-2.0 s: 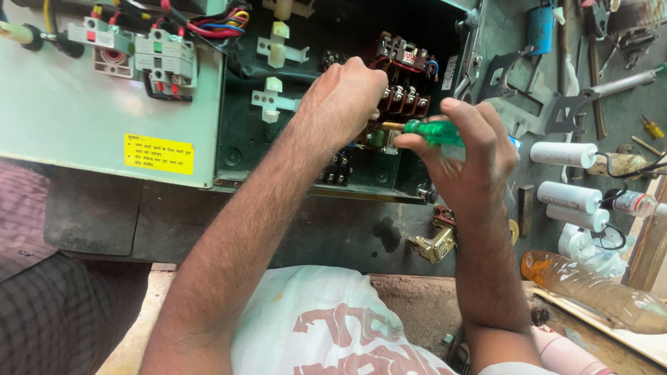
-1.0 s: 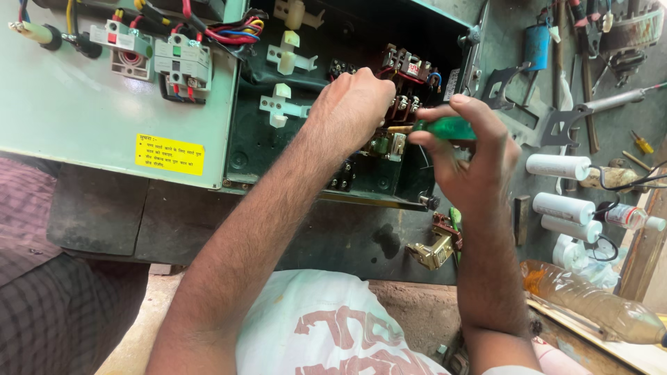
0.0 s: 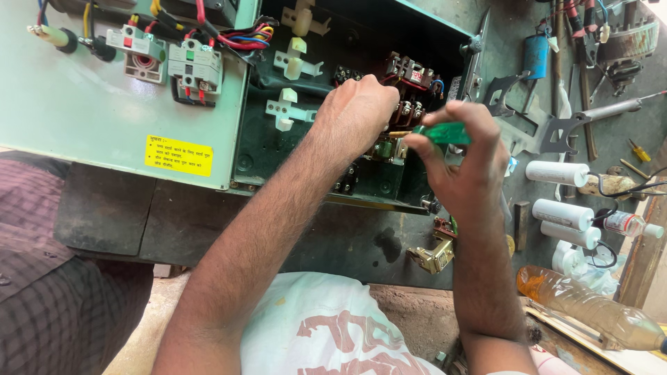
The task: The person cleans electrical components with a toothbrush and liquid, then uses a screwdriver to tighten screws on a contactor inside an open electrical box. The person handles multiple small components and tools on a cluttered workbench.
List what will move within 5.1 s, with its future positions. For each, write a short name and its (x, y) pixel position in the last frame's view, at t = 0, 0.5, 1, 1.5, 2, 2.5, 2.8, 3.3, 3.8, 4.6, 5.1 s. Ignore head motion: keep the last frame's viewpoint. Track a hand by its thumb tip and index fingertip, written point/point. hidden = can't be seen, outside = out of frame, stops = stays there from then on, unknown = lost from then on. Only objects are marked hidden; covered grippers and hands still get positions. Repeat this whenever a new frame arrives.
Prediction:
large green-handled screwdriver: (432, 133) (431, 134) (430, 139) (437, 131) (433, 134) (446, 148) (559, 251) outside (564, 331) (556, 237) (553, 246)
grey sandpaper piece: hidden hidden hidden hidden hidden hidden (480, 212) (480, 212) (480, 212) (524, 208) (524, 223)
brass relay with brown terminal strip: (437, 250) (437, 250) (437, 250) (437, 250) (437, 250) (437, 250) (437, 250) (437, 250) (452, 242) (441, 244) (435, 254)
left hand: (377, 118)/(377, 111) (376, 116)/(376, 113) (376, 118)/(377, 109) (375, 116)/(377, 110) (377, 115)/(377, 108) (378, 121)/(382, 111) (379, 123)/(385, 102) (480, 248)/(488, 229) (465, 277)/(484, 254) (462, 270)/(470, 227) (482, 292)/(475, 280)
right hand: (407, 142)/(454, 106) (413, 138)/(449, 109) (403, 146)/(446, 116) (415, 139)/(456, 102) (417, 138)/(458, 114) (422, 153)/(466, 124) (554, 255)/outside outside (553, 324)/(587, 320) (537, 229)/(561, 219) (535, 242)/(558, 234)

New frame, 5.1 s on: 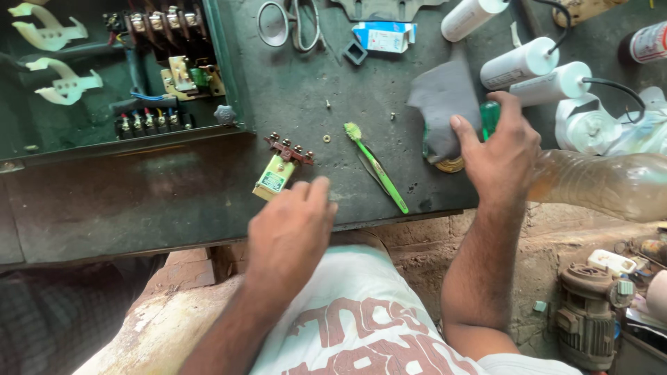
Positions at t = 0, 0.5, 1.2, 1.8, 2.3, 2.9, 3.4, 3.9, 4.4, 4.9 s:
large green-handled screwdriver: (489, 118) (387, 140) (390, 173) stops
grey sandpaper piece: (446, 104) (425, 107) stops
small metal screw: (393, 116) hidden hidden (390, 133) (242, 229) (124, 230) (147, 253) (245, 229) (269, 215) (263, 236)
small brass washer: (326, 139) (326, 139) hidden hidden (215, 220) (114, 228) hidden hidden hidden hidden
left hand: (331, 208)/(319, 195) (325, 216)/(323, 210) (317, 145)/(319, 141) (332, 170)/(334, 157) (222, 226)/(222, 206) (99, 236)/(115, 217) (129, 248)/(149, 243) (234, 232)/(247, 226) (262, 221)/(271, 218) (258, 242)/(267, 238)
right hand: (453, 122)/(493, 98) (382, 157)/(393, 117) (383, 123)/(384, 115) (387, 137)/(395, 133) (251, 243)/(246, 229) (149, 244)/(140, 229) (159, 263)/(149, 251) (255, 237)/(244, 224) (277, 222)/(267, 204) (269, 242)/(259, 222)

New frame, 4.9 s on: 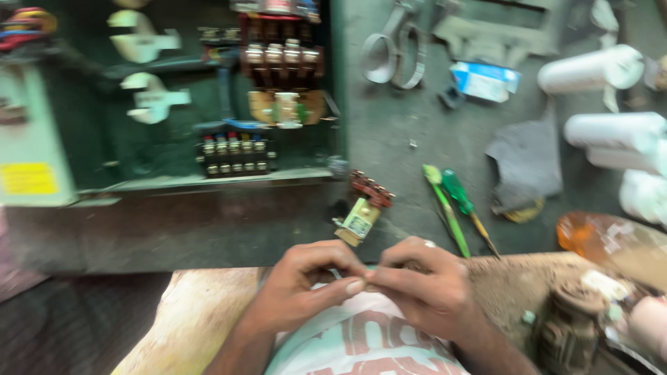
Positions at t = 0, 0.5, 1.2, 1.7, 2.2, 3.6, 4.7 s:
left hand: (358, 284)/(363, 278) (367, 287)/(369, 281) (360, 274)/(366, 269) (279, 262)/(287, 254) (245, 236)/(251, 218) (306, 254)/(307, 233) (205, 179)/(205, 162)
right hand: (372, 287)/(372, 271) (386, 294)/(383, 276) (383, 289)/(383, 276) (303, 162)/(292, 151) (309, 131)/(305, 121) (313, 108)/(245, 5) (319, 91)/(239, 2)

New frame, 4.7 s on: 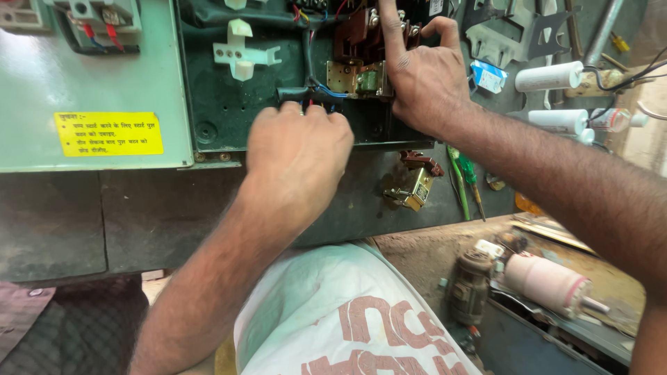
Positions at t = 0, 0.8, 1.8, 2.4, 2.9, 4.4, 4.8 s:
left hand: (326, 163)/(324, 144) (324, 161)/(317, 136) (322, 153)/(314, 136) (316, 153)/(315, 128) (317, 155)/(316, 123) (316, 163)/(316, 123) (316, 165)/(315, 121)
right hand: (410, 84)/outside (407, 116)/(406, 44) (401, 178)/(391, 98) (398, 167)/(390, 95) (399, 165)/(394, 93) (392, 170)/(383, 92) (396, 168)/(382, 99)

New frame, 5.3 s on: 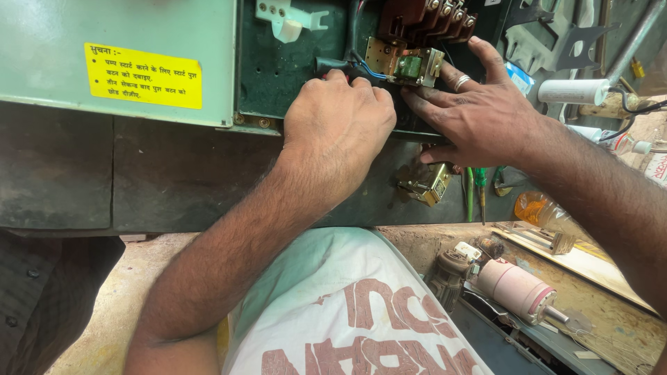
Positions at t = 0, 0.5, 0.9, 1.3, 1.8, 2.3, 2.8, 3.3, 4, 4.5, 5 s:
left hand: (349, 147)/(354, 103) (349, 149)/(354, 106) (350, 149)/(357, 107) (351, 150)/(358, 108) (350, 153)/(357, 115) (378, 171)/(381, 124) (394, 188)/(387, 147) (409, 188)/(383, 140) (409, 186)/(383, 142) (407, 185)/(376, 143) (427, 191)/(375, 137)
right hand: (427, 158)/(408, 88) (421, 165)/(412, 90) (423, 162)/(409, 90) (428, 162)/(413, 92) (425, 165)/(414, 88) (426, 168)/(413, 92) (435, 170)/(408, 99) (429, 168)/(406, 97) (442, 168)/(426, 101) (439, 170)/(423, 102) (436, 171)/(419, 104)

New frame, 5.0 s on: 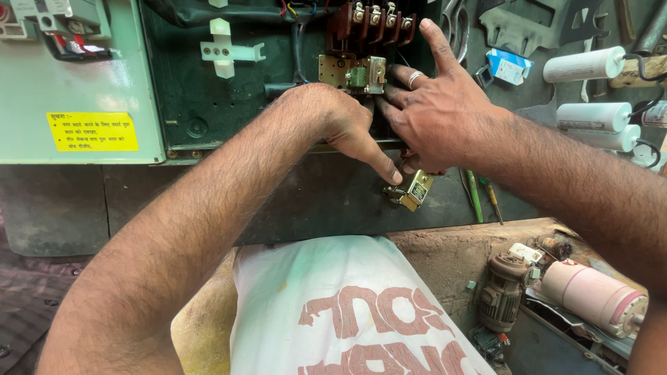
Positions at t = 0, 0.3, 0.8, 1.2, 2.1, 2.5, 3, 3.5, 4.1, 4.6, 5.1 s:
left hand: (389, 190)/(349, 139) (389, 191)/(347, 146) (387, 187)/(346, 146) (381, 185)/(345, 147) (378, 184)/(344, 145) (379, 184)/(347, 138) (390, 195)/(352, 115) (402, 190)/(348, 122) (389, 187)/(347, 131) (383, 188)/(343, 143) (379, 185)/(345, 142)
right hand: (420, 165)/(392, 99) (417, 169)/(387, 99) (413, 169)/(382, 94) (415, 169)/(379, 93) (416, 162)/(388, 99) (413, 165)/(386, 89) (406, 182)/(393, 133) (406, 187)/(402, 145) (419, 189)/(421, 126) (408, 173)/(413, 107) (405, 181)/(405, 118)

